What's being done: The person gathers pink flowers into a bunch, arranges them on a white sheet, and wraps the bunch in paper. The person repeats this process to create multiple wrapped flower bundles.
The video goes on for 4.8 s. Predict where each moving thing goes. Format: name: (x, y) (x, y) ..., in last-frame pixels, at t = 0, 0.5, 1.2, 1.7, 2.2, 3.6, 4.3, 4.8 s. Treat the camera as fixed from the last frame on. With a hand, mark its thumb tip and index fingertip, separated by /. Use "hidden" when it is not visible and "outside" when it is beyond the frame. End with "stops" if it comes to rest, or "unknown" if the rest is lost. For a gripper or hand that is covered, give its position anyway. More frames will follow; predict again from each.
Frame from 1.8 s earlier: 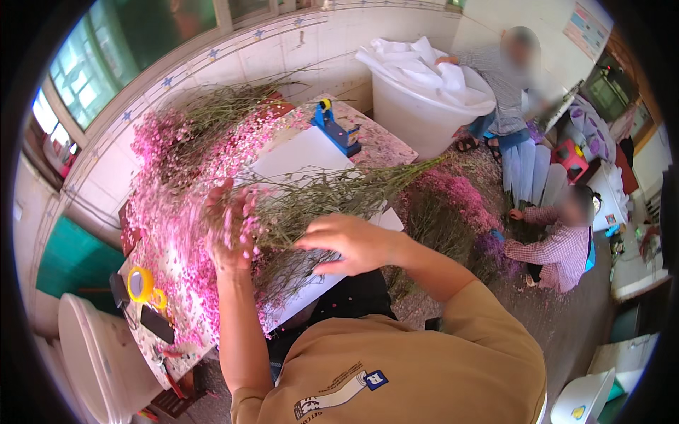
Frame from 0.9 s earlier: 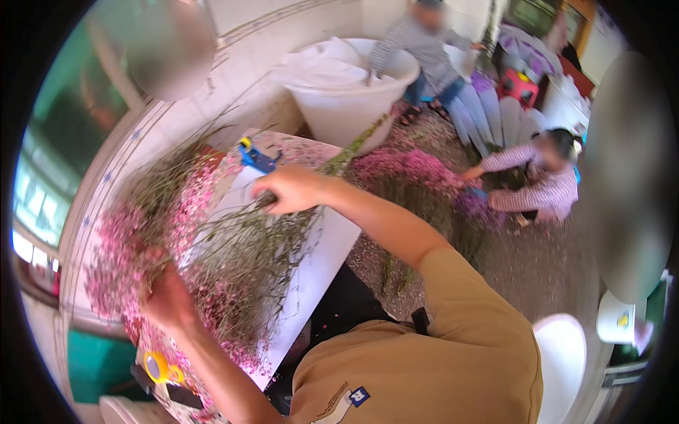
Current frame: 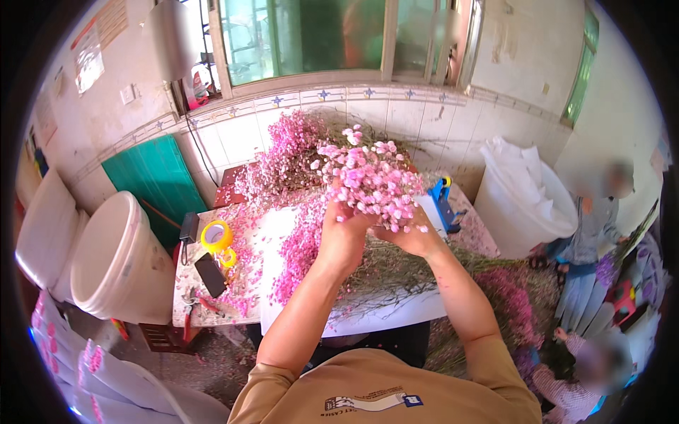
sprig of pale pink flowers: (373, 189) (417, 154) (400, 165) (384, 182) (380, 230) (338, 281) hidden hidden
left hand: (376, 214)/(361, 171) (354, 252)/(360, 229) (329, 219)/(319, 205) (350, 213)/(349, 208) (221, 256)/(222, 251) (291, 283)/(293, 272) (288, 280)/(286, 275) (287, 278)/(285, 273)
right hand: (375, 229)/(380, 194) (412, 198)/(411, 197) (399, 204)/(392, 199) (391, 220)/(387, 216) (384, 257)/(381, 232) (371, 285)/(368, 284) (364, 274)/(369, 273) (357, 278)/(358, 274)

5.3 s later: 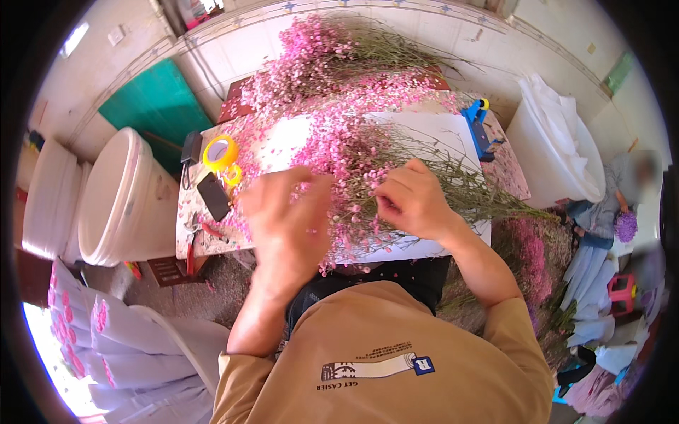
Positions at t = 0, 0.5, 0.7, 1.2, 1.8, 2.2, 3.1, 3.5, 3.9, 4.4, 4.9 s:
left hand: (327, 200)/(333, 182) (322, 177)/(330, 176) (158, 194)/(164, 188) (219, 240)/(214, 221) (329, 193)/(330, 187) (330, 180)/(330, 179) (358, 172)/(365, 166) (388, 124)/(382, 120) (421, 112)/(417, 110) (396, 137)/(393, 135) (438, 161)/(448, 148)
right hand: (382, 199)/(386, 197) (400, 186)/(400, 181) (389, 186)/(387, 182) (380, 202)/(379, 195) (364, 181)/(363, 175) (381, 190)/(381, 188) (437, 199)/(438, 190) (434, 220)/(438, 198) (463, 205)/(467, 200) (464, 182)/(465, 178) (459, 190)/(461, 187)

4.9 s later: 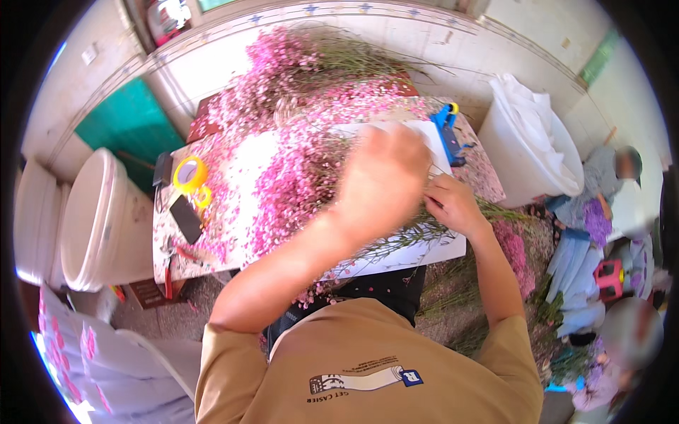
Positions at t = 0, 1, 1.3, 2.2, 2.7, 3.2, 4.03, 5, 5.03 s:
large bunch of pink flowers: (329, 196) (329, 196) (329, 196) (328, 193) (327, 210) (310, 204) (335, 196) stops
sprig of bright pink flowers: hidden hidden hidden hidden hidden hidden (270, 50) (292, 35) (294, 29)
left hand: (398, 174)/(409, 160) (78, 152)/(88, 134) (143, 262)/(130, 242) (306, 272)/(305, 252) (306, 230)/(307, 218) (296, 232)/(297, 220) (305, 209)/(281, 182) stops
right hand: (425, 199)/(427, 196) (380, 264)/(373, 209) (356, 226)/(342, 203) (320, 106)/(330, 97) (319, 213)/(312, 179) (315, 211)/(280, 178) (305, 121)/(299, 99) outside outside

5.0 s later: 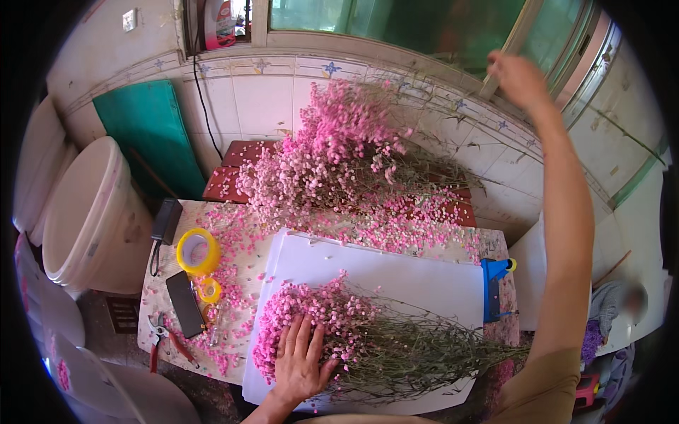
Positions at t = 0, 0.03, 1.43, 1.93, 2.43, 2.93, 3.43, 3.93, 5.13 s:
sprig of bright pink flowers: (371, 111) (376, 104) (533, 95) (458, 6) (360, 28) (369, 147) (457, 49) (396, 269) (367, 325)
left hand: (337, 360)/(319, 327) (338, 359)/(320, 326) (451, 186)/(465, 172) (454, 285)/(457, 230) (332, 52)/(307, 72) (357, 293)/(357, 270) (418, 259)/(424, 226) (409, 338)/(403, 260) (346, 394)/(344, 381)
right hand: (491, 68)/(492, 60) (496, 53)/(498, 46) unknown

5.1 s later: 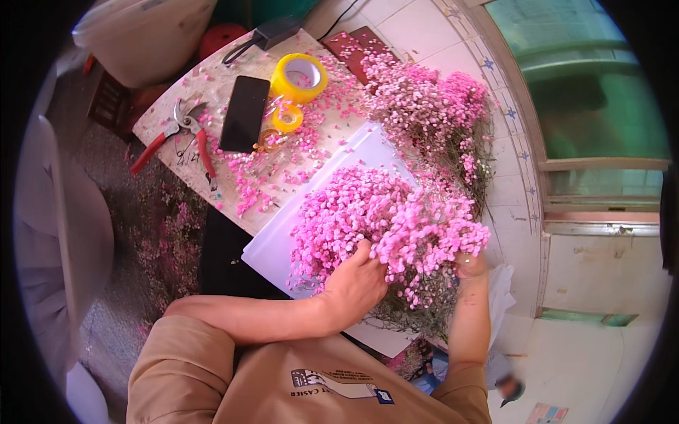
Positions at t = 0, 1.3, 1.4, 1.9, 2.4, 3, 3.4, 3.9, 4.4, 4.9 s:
large bunch of pink flowers: (361, 228) (361, 228) (361, 228) (361, 228) (373, 237) (440, 268) (437, 318) (439, 322) (441, 324) (447, 282)
left hand: (369, 291)/(367, 279) (380, 255)/(405, 222) (373, 247)/(400, 215) (364, 232)/(385, 205) (355, 210)/(371, 183) (487, 381)/(486, 364) (494, 368)/(490, 360) (496, 368)/(496, 360) (493, 372)/(492, 365) (477, 369)/(476, 362)
right hand: (442, 250)/(449, 218) (437, 287)/(467, 253) (425, 309)/(461, 275) (397, 317)/(435, 290) (419, 318)/(428, 311) (474, 339)/(478, 333) (496, 389)/(502, 389) (509, 389)/(507, 393) (507, 398)/(503, 399) (504, 409)/(495, 415)

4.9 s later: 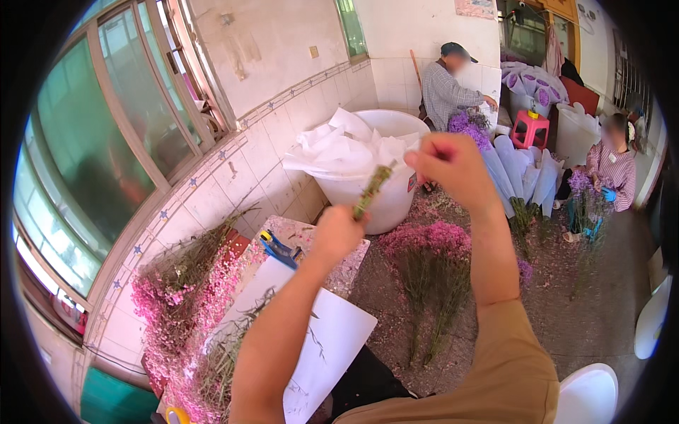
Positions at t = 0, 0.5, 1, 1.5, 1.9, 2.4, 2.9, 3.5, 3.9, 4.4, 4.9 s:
large bunch of pink flowers: (233, 344) (275, 321) (218, 338) (277, 323) (282, 323) (214, 349) (265, 355) (247, 366) (235, 409) (247, 388) (262, 402)
left hand: (366, 217)/(358, 219) (350, 191)/(347, 194) (352, 195)/(345, 188) (371, 217)/(368, 218) (368, 214)/(365, 219) (363, 206)/(360, 208) (363, 394)/(366, 368) (256, 419)/(271, 403) (242, 409)/(252, 392) (302, 418)/(293, 406) (323, 421)/(321, 419)
right hand: (409, 158)/(427, 173) (420, 200)/(422, 204) (389, 184)/(390, 201) (387, 128)/(385, 139) (413, 112)/(409, 111) (378, 218)/(377, 206) (384, 211)/(389, 213) (193, 345)/(217, 336) (263, 411)/(230, 391) (252, 391)/(234, 381) (268, 406)/(241, 398)

